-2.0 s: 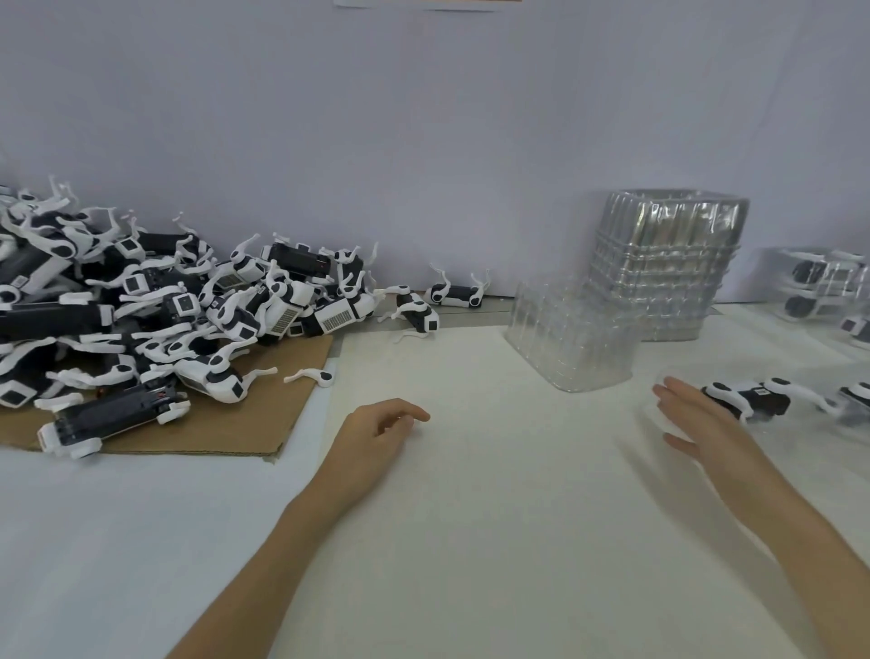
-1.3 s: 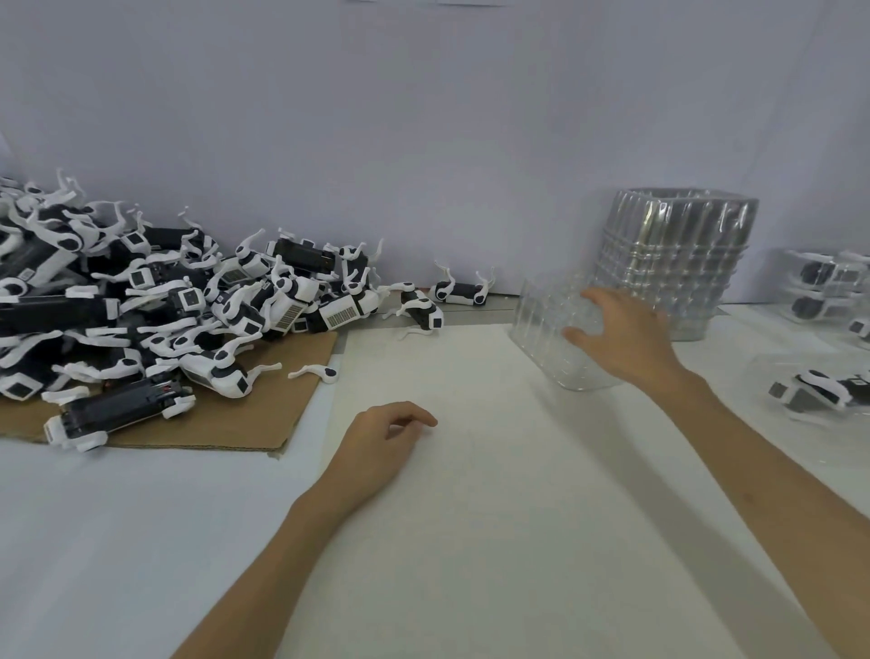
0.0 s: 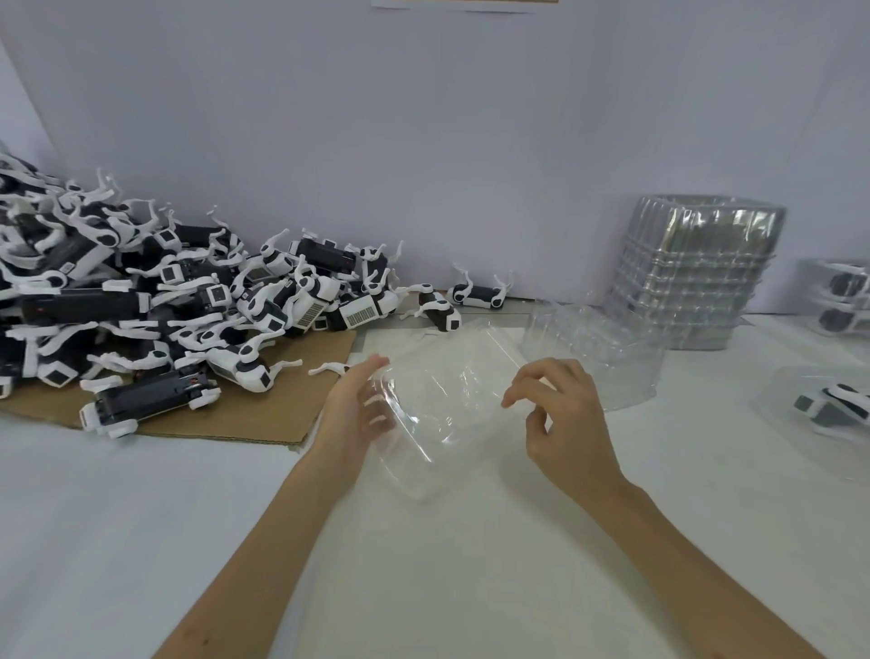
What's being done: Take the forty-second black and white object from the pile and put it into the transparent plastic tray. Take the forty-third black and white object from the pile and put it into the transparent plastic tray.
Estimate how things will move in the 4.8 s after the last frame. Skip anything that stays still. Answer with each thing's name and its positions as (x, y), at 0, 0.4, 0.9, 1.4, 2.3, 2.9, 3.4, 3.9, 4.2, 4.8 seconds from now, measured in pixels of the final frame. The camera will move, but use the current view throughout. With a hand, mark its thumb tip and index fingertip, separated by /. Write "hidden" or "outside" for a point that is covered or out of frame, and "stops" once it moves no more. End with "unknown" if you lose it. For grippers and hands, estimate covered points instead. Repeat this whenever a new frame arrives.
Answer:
clear plastic tray: (446, 408) (476, 429) (473, 462) (480, 457) (466, 453) (477, 460) (475, 459) (478, 470) (479, 468) (475, 417)
black and white robot dog toy: (438, 311) (438, 311) (438, 311) (438, 311) (435, 297) (576, 324) (549, 336) (468, 413) (469, 431) (469, 396)
left hand: (386, 360)/(396, 365) (442, 418)/(421, 360) (413, 418)/(435, 385) (419, 409)/(433, 389) (412, 408)/(428, 388) (413, 408)/(430, 389) (417, 408)/(433, 390) (416, 391)/(434, 393) (412, 394)/(433, 393) (397, 360)/(407, 357)
right hand: (551, 416)/(507, 400) (517, 397)/(526, 377) (543, 377)/(538, 364) (551, 371)/(549, 348) (445, 315)/(452, 310) (595, 298)/(579, 298) (542, 336)/(532, 321) (477, 423)/(449, 387) (474, 443)/(441, 413) (517, 357)/(500, 361)

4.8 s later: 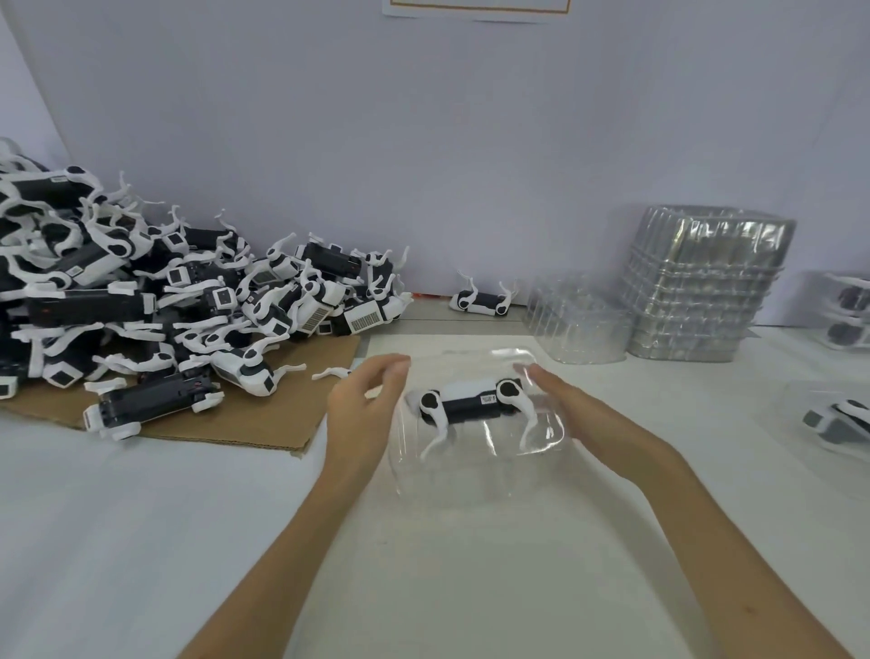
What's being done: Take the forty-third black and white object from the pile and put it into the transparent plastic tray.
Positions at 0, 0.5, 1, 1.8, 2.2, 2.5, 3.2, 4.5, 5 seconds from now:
clear plastic tray: (478, 427) (472, 390) (468, 395) (492, 445) (577, 448) (658, 433) (750, 462) (817, 425) (817, 425)
black and white robot dog toy: (473, 406) (474, 386) (467, 383) (490, 413) (567, 424) (637, 409) (732, 431) (832, 418) (832, 418)
clear plastic tray: hidden hidden hidden hidden hidden hidden hidden (582, 320) (557, 319)
left hand: (401, 367)/(411, 364) (444, 399)/(409, 359) (447, 406)/(398, 359) (411, 383)/(437, 389) (405, 382)/(445, 415) (405, 383)/(443, 421) (414, 388)/(446, 424) stops
right hand: (522, 367)/(504, 370) (505, 402)/(518, 326) (505, 387)/(522, 339) (461, 403)/(434, 387) (423, 411)/(426, 361) (504, 397)/(534, 357) (632, 433)/(607, 381) (571, 362)/(569, 335) (563, 309)/(567, 304)

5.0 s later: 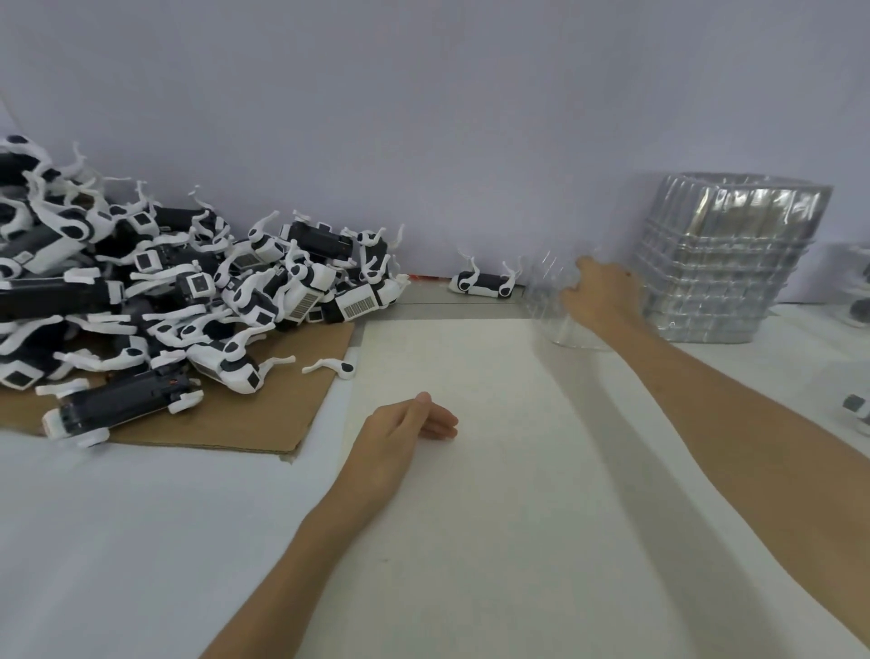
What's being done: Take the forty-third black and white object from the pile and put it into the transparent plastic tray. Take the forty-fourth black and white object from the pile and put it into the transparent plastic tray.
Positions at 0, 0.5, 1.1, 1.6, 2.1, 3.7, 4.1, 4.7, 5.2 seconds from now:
clear plastic tray: (568, 302) (496, 334) (496, 435) (497, 457) (496, 473) hidden hidden hidden (484, 474)
black and white robot dog toy: hidden hidden hidden hidden hidden hidden hidden (494, 376) (525, 359)
left hand: (419, 389)/(455, 424) (376, 370)/(391, 363) (386, 370)/(409, 391) (404, 386)/(414, 367) (430, 426)/(444, 395) unknown
right hand: (574, 290)/(579, 284) (574, 397)/(551, 365) (573, 397)/(552, 358) (564, 409)/(543, 389) (524, 371)/(510, 356) unknown

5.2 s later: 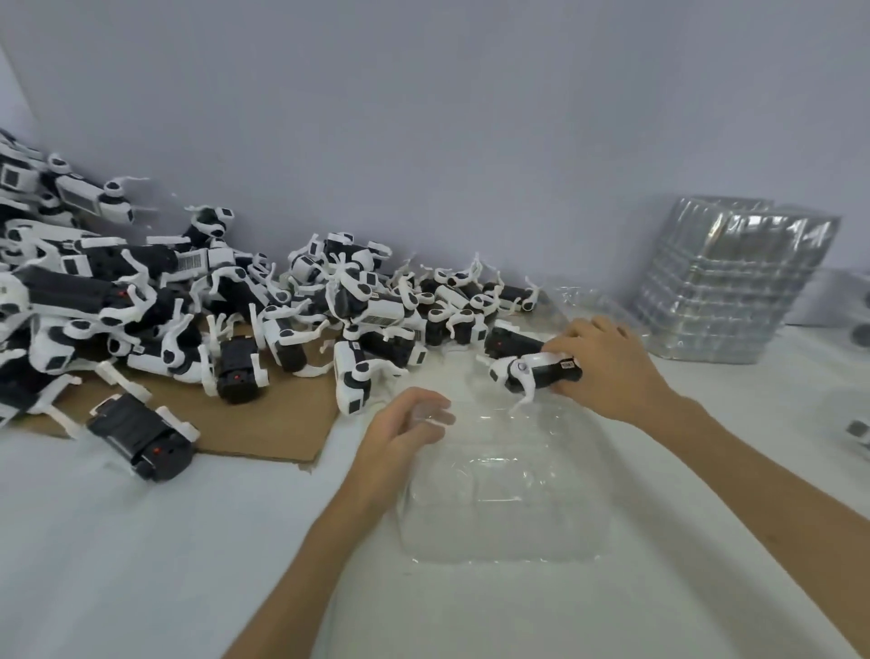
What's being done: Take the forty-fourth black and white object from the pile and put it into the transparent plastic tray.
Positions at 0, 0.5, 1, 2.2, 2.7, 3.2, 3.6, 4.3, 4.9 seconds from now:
clear plastic tray: (503, 489) (557, 548) (576, 553) (601, 530) (636, 493) (599, 460) (623, 499) (760, 516) outside
black and white robot dog toy: (536, 372) (599, 343) (518, 437) (519, 441) (534, 415) (530, 413) (551, 425) (697, 462) outside
left hand: (440, 432)/(450, 410) (449, 421)/(464, 419) (443, 414)/(465, 417) (460, 411)/(458, 389) (477, 397)/(452, 388) (483, 447)/(432, 355) (475, 402)/(441, 352) (469, 422)/(493, 411) (466, 439)/(492, 443)
right hand: (547, 384)/(541, 353) (607, 374)/(627, 330) (534, 450)/(518, 405) (565, 389)/(559, 365) (571, 398)/(577, 348) (561, 407)/(578, 359) (570, 398)/(565, 395) (519, 438)/(512, 400) (731, 411)/(710, 367)

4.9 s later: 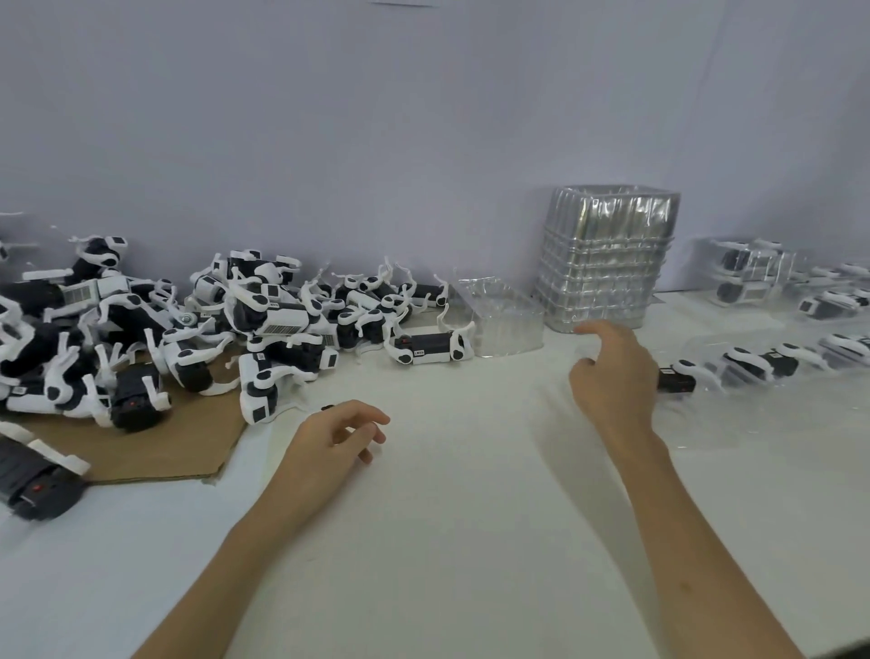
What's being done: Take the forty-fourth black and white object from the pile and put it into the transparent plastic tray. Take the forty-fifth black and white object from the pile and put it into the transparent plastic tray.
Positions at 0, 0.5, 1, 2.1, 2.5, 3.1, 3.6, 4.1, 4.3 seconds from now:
black and white robot dog toy: (680, 379) (702, 377) stops
clear plastic tray: (499, 317) (499, 317) (499, 317) (389, 324) (399, 366) (418, 380) (415, 375) stops
clear plastic tray: hidden hidden hidden (391, 323) (403, 365) (428, 379) stops
left hand: (366, 426)/(388, 426) (365, 428)/(389, 429) (374, 439)/(397, 440) (350, 375)/(373, 378) (407, 405)/(411, 393) (397, 398)/(430, 395) (395, 406)/(431, 402) stops
right hand: (594, 366)/(575, 331) (584, 372)/(580, 370) (531, 358)/(523, 336) (424, 393)/(417, 368) (406, 409)/(419, 364) (426, 398)/(425, 369) (429, 398)/(424, 374) stops

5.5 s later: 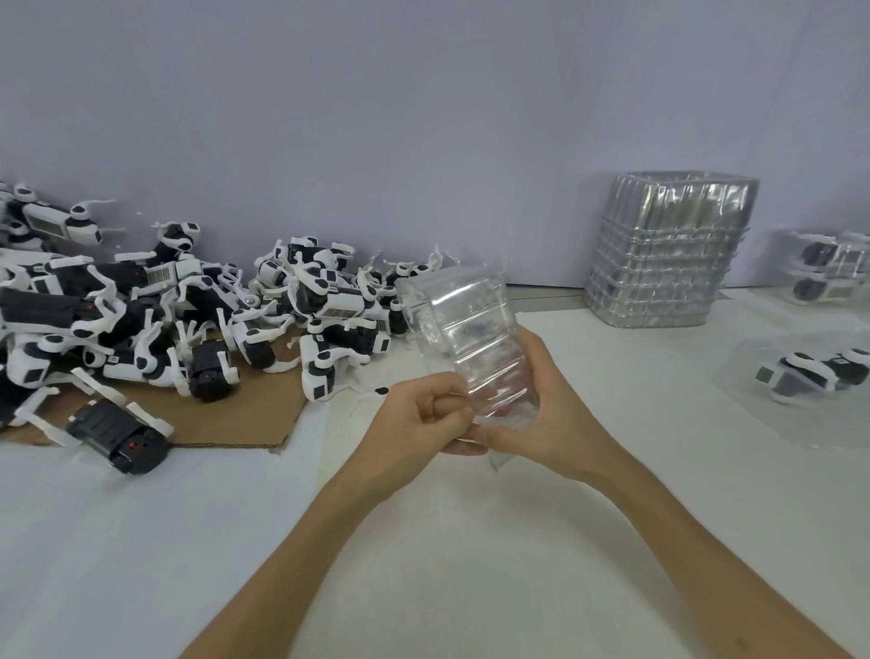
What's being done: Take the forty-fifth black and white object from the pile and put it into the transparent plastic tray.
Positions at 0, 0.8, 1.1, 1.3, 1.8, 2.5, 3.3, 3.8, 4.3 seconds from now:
clear plastic tray: (462, 353) (481, 355) (470, 345) (461, 354) (449, 335) (491, 368) (438, 353) (450, 359) (446, 358)
clear plastic tray: (478, 351) (542, 311) (559, 303) (494, 311) (461, 341) (505, 358) (584, 352) (555, 295) (555, 295)
left hand: (466, 415)/(474, 417) (457, 382)/(467, 388) (447, 373)/(448, 383) (439, 386)/(436, 389) (397, 344)/(427, 338) (462, 365)/(495, 382) (365, 335)/(376, 346) (378, 342)/(393, 352) (365, 349)/(379, 393)
right hand: (461, 429)/(488, 322) (529, 369)/(573, 287) (545, 356)/(586, 283) (491, 391)/(530, 333) (481, 440)/(480, 370) (501, 358)/(509, 343) (623, 381)/(606, 345) (568, 349)/(557, 344) (503, 363)/(501, 339)

